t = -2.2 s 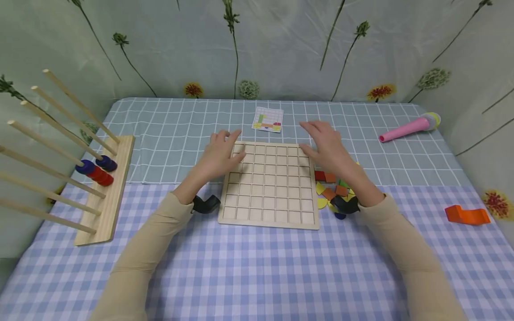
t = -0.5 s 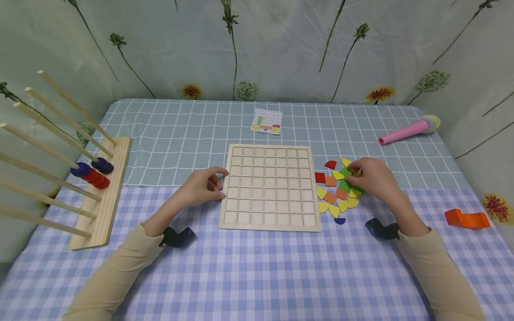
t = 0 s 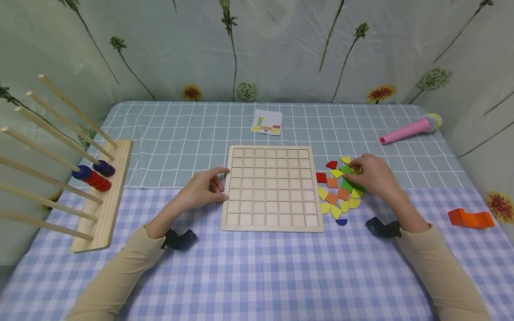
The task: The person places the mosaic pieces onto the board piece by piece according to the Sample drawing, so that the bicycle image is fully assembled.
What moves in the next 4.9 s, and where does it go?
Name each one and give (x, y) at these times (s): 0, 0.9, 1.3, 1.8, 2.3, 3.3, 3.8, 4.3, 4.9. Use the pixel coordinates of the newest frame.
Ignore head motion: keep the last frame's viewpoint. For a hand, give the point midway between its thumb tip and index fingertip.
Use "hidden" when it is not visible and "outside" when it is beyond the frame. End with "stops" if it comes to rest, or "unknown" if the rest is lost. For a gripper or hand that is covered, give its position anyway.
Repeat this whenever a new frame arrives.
green square tile: (346, 169) (338, 164) (304, 162) (275, 167) (256, 172) (250, 172) stops
right hand: (347, 173) (339, 167) (306, 164) (275, 169) (262, 174) (260, 169) (304, 169) (337, 179) (347, 187)

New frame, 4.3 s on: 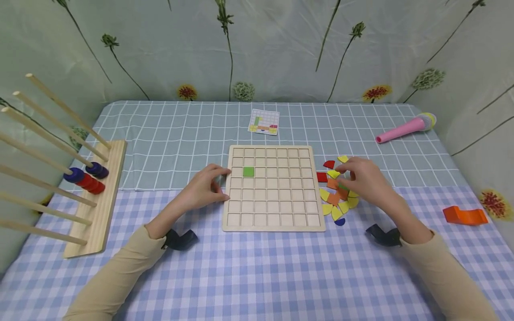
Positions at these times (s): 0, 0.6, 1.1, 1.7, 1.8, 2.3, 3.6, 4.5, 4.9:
green square tile: hidden (345, 184) (345, 184) (335, 180) (328, 179) (284, 178) (250, 183) stops
right hand: (336, 178) (345, 186) (344, 187) (335, 184) (328, 183) (283, 181) (254, 186) (275, 177) (315, 178)

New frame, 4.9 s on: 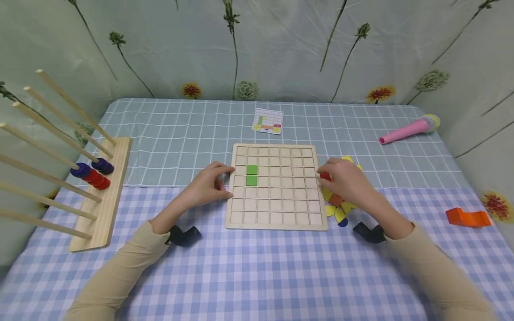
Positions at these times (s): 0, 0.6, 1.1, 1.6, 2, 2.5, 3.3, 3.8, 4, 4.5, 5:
green square tile: (361, 185) (361, 184) (360, 183) (360, 182) (330, 174) (296, 177) (258, 188) (252, 191) stops
right hand: (318, 177) (360, 182) (362, 185) (359, 185) (330, 178) (295, 180) (258, 191) (254, 195) (251, 194) (255, 189) (291, 175)

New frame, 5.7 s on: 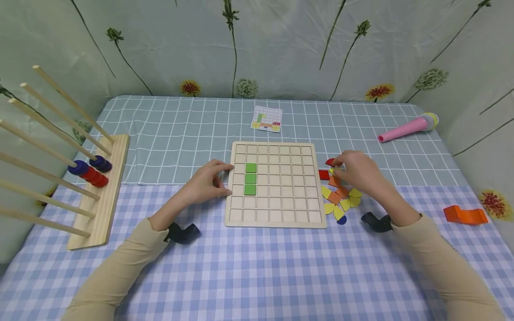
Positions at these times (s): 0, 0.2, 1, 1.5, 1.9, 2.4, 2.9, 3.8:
yellow quarter-circle tile: (333, 171) (333, 171) (336, 170) (332, 169) (308, 163) (276, 163) (262, 164) (261, 168)
right hand: (333, 170) (335, 171) (335, 175) (330, 168) (307, 161) (274, 160) (260, 161) (264, 171)

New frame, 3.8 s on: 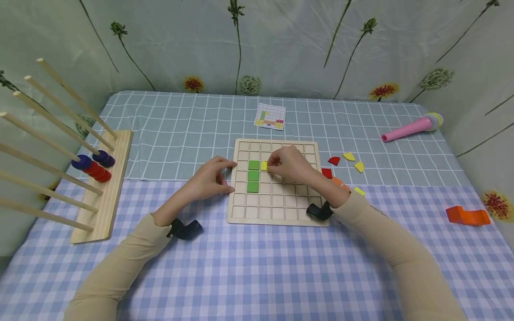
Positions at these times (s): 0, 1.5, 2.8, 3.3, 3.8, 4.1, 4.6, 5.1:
yellow quarter-circle tile: (329, 191) (329, 191) (329, 190) (331, 192) (326, 183) (305, 187) (270, 191) (247, 195)
right hand: (267, 169) (290, 167) (325, 190) (328, 193) (322, 182) (303, 181) (267, 187) (243, 191)

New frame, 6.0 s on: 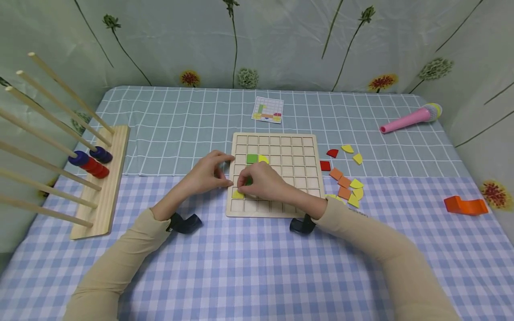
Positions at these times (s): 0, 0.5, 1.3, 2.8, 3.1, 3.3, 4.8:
yellow quarter-circle tile: (330, 199) (330, 199) (330, 199) (330, 195) (331, 193) (331, 193) (283, 188)
right hand: (236, 191) (241, 188) (294, 180) (332, 196) (332, 193) (329, 194) (277, 188)

